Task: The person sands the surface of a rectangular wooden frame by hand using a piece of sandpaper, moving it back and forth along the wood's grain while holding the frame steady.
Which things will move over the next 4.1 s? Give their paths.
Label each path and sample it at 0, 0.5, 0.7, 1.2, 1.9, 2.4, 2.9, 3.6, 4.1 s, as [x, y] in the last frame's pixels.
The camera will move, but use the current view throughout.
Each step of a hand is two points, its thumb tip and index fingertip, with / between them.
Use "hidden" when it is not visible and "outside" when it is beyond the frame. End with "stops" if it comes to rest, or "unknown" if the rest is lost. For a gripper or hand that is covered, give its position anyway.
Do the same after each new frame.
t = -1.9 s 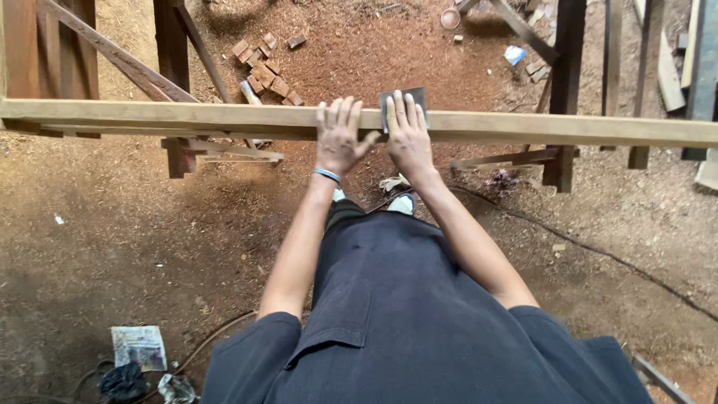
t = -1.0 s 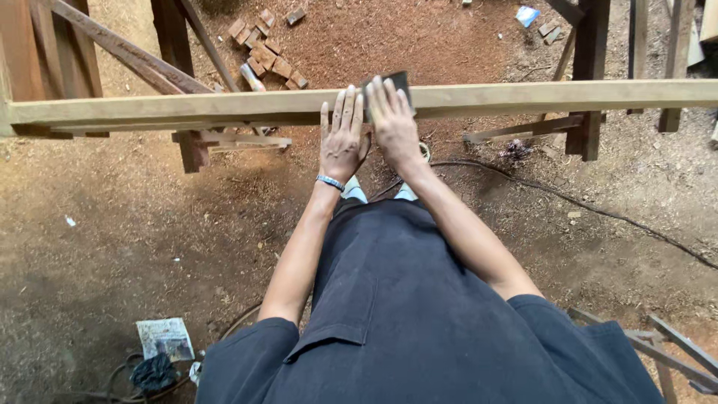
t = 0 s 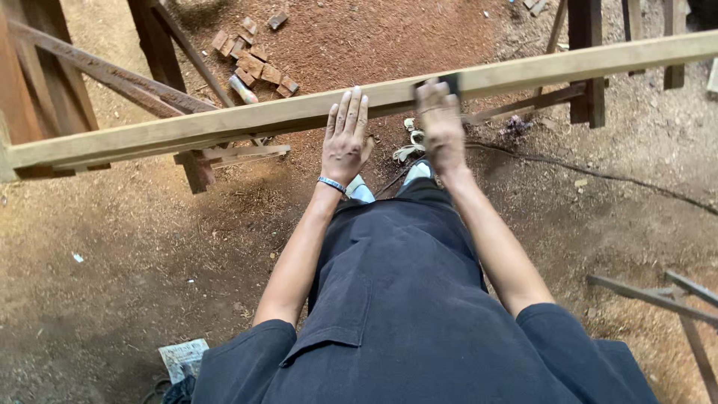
dark gray sandpaper piece: [438, 94] [455, 85] [493, 79] [474, 66] [454, 75] [457, 65] [470, 79] [555, 55] [470, 66]
left hand: [364, 135]/[362, 95] [364, 134]/[364, 96] [365, 136]/[367, 97] [401, 124]/[392, 82] [398, 128]/[395, 75] [396, 127]/[396, 74] [399, 125]/[396, 76] [394, 124]/[391, 75] [388, 123]/[375, 72]
right hand: [433, 126]/[434, 82] [456, 93]/[447, 63] [482, 80]/[468, 77] [456, 64]/[445, 68] [451, 73]/[436, 73] [451, 86]/[430, 69] [496, 107]/[472, 89] [534, 59]/[523, 59] [480, 72]/[470, 73]

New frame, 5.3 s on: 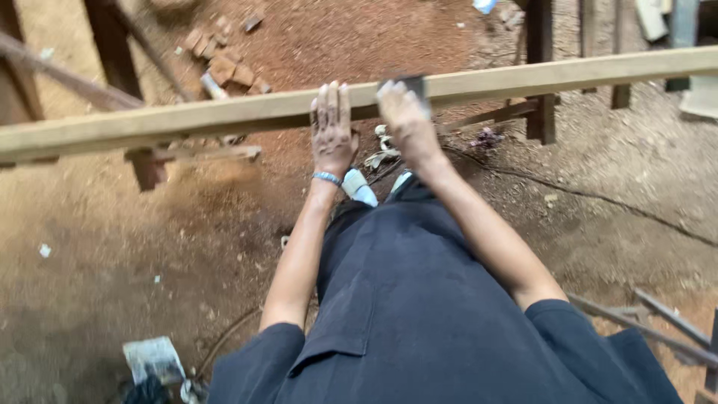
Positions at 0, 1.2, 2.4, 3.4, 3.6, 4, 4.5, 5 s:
dark gray sandpaper piece: [404, 98] [412, 79] [404, 94] [401, 93] [407, 83] [409, 89] [421, 79] [426, 84]
left hand: [353, 127]/[342, 82] [363, 129]/[354, 85] [361, 127]/[353, 82] [348, 113]/[346, 79] [350, 111]/[347, 78] [346, 115]/[344, 77] [357, 127]/[348, 84] [352, 122]/[345, 82]
right hand: [408, 105]/[399, 85] [409, 97]/[391, 72] [409, 108]/[387, 78] [404, 104]/[384, 79] [406, 103]/[392, 75] [408, 105]/[395, 74] [424, 97]/[408, 75] [432, 96]/[412, 74]

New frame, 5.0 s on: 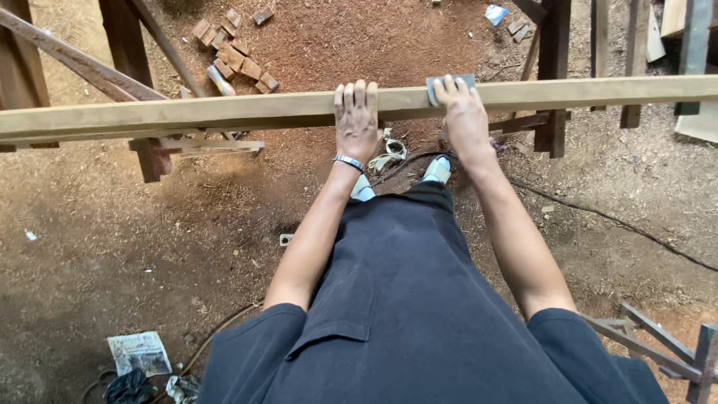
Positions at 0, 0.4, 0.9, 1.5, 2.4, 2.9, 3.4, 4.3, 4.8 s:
dark gray sandpaper piece: [451, 90] [464, 85] [456, 98] [415, 93] [491, 96] [560, 102] [541, 80] [521, 79] [505, 81]
left hand: [373, 123]/[372, 83] [369, 123]/[369, 82] [363, 117]/[369, 78] [380, 118]/[369, 80] [371, 115]/[372, 76] [381, 110]/[376, 80] [422, 131]/[428, 89] [463, 119]/[471, 75] [454, 121]/[454, 71]
right hand: [456, 102]/[437, 79] [465, 94]/[451, 82] [451, 88]/[440, 82] [415, 104]/[402, 95] [481, 104]/[483, 82] [553, 109]/[552, 86] [538, 103]/[533, 66] [516, 76]/[502, 76] [516, 76]/[491, 78]

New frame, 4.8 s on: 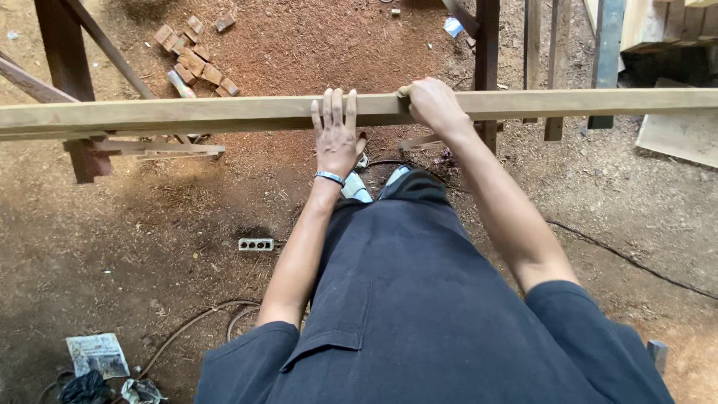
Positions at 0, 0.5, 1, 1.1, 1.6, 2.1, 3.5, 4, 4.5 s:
dark gray sandpaper piece: [413, 98] [409, 98] [399, 95] [402, 94] [398, 116] [405, 110] [405, 125] [416, 113] [415, 113]
left hand: [364, 136]/[351, 89] [360, 141]/[358, 89] [379, 139]/[362, 91] [377, 140]/[363, 92] [370, 138]/[361, 94] [365, 141]/[360, 101] [366, 146]/[358, 106] [366, 153]/[360, 103] [370, 146]/[361, 103]
right hand: [420, 94]/[401, 95] [422, 92]/[412, 100] [399, 98]/[382, 98] [402, 104]/[382, 91] [398, 141]/[383, 107] [402, 131]/[390, 96] [416, 138]/[394, 109] [415, 137]/[404, 99] [412, 125]/[401, 99]

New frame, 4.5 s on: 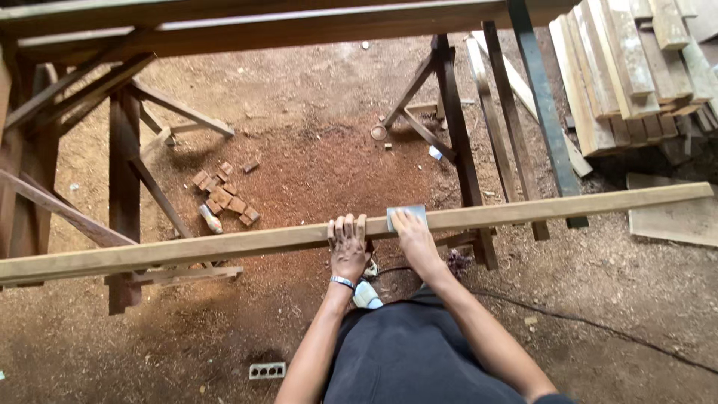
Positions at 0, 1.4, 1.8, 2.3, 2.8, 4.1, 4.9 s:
dark gray sandpaper piece: [407, 219] [406, 224] [410, 218] [411, 216] [410, 215] [418, 212] [471, 215]
left hand: [372, 248]/[361, 215] [365, 252]/[357, 213] [368, 247]/[359, 211] [393, 246]/[388, 217] [414, 238]/[411, 209] [428, 217]/[424, 199] [479, 219]/[474, 199]
right hand: [406, 229]/[395, 209] [406, 237]/[393, 211] [410, 235]/[397, 208] [411, 239]/[401, 215] [470, 224]/[457, 216] [510, 205]/[508, 192] [500, 209]/[499, 192]

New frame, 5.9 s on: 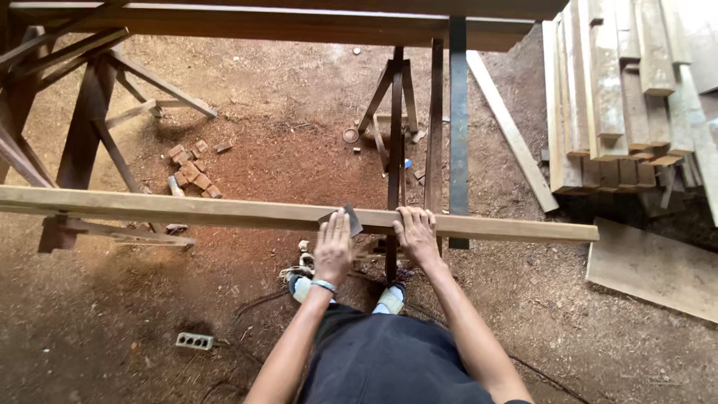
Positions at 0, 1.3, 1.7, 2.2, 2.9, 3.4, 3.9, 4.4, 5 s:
dark gray sandpaper piece: [341, 223] [317, 219] [328, 219] [311, 210] [359, 219] [320, 212] [318, 211] [338, 218] [364, 222]
left hand: [341, 229]/[336, 209] [327, 229]/[327, 208] [340, 224]/[337, 205] [324, 216]/[320, 198] [366, 229]/[367, 208] [334, 219]/[328, 202] [331, 215]/[322, 200] [343, 225]/[334, 207] [376, 237]/[370, 213]

